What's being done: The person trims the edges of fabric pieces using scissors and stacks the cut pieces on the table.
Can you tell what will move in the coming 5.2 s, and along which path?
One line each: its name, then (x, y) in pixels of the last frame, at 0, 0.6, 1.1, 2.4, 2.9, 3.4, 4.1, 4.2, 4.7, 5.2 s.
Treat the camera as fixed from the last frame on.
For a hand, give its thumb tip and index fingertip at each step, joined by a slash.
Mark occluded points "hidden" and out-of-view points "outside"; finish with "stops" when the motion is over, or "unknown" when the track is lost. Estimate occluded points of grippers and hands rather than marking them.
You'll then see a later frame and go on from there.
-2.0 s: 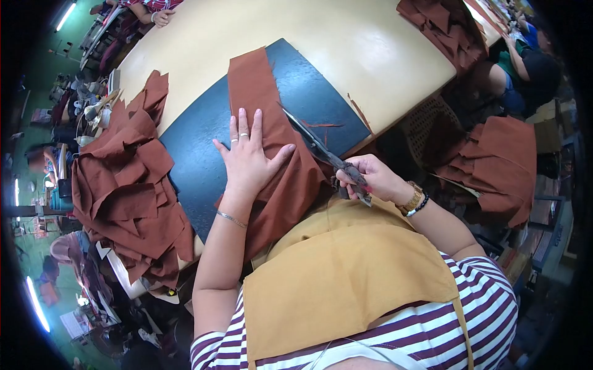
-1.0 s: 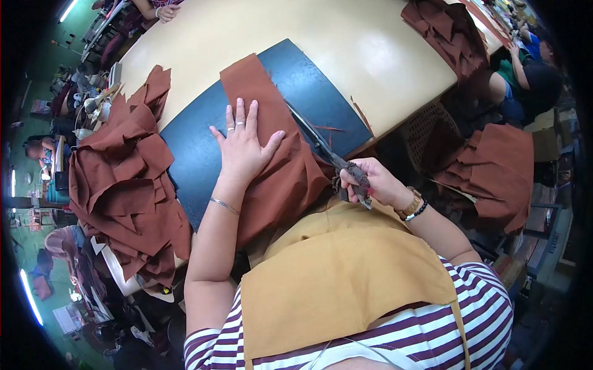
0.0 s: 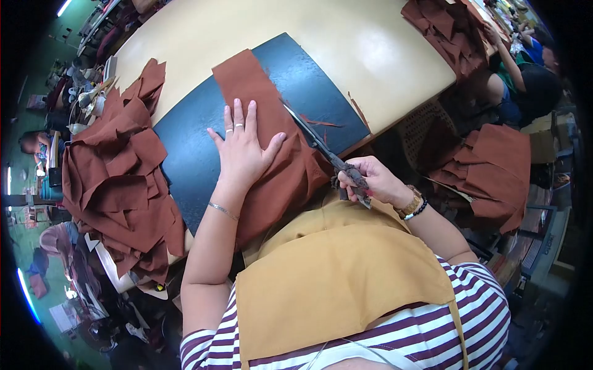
large metal scissors: (329, 155) (330, 154) (331, 153) (340, 135) (344, 137) (359, 147) (394, 59) (402, 69) stops
rust-brown fabric piece: hidden hidden (285, 149) (262, 172) (105, 172) (109, 172) (141, 126) stops
rust-brown fabric piece: hidden hidden hidden hidden hidden hidden hidden hidden (513, 178) (504, 170)
right hand: (341, 179)/(339, 184) (338, 171)/(334, 178) (337, 170)/(331, 176) (356, 146)/(346, 164) (361, 151)/(351, 167) (371, 166)/(365, 178) (398, 83)/(404, 75) (370, 78)/(373, 64) (433, 155)/(430, 149) (473, 173)/(477, 174)

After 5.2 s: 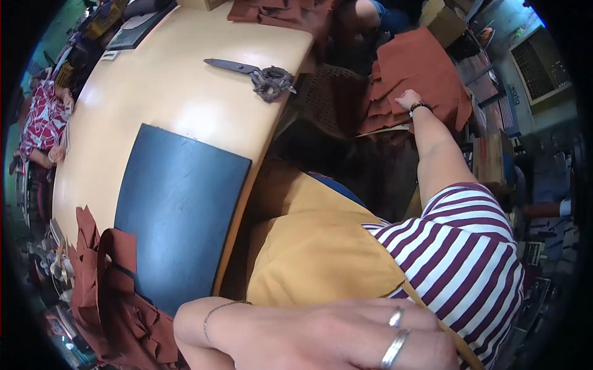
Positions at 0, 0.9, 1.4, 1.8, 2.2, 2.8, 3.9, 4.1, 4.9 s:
rust-brown fabric piece: (422, 74) (350, 88) (328, 88) (275, 90) (73, 153) (150, 324) (125, 333) (138, 331) (136, 261)
left hand: outside/(381, 369) (335, 60)/(330, 87) (280, 63)/(267, 98) (227, 132)/(251, 188) (240, 224)/(222, 208) (160, 261)/(139, 253) (197, 303)/(193, 301) (199, 305)/(189, 299) (114, 279)/(113, 271)
right hand: (396, 99)/(401, 97) (341, 120)/(344, 119) (345, 105)/(347, 103) (363, 63)/(364, 59) (207, 155)/(192, 156) (155, 213)/(136, 198) (221, 217)/(219, 202) (205, 205)/(199, 175) unknown

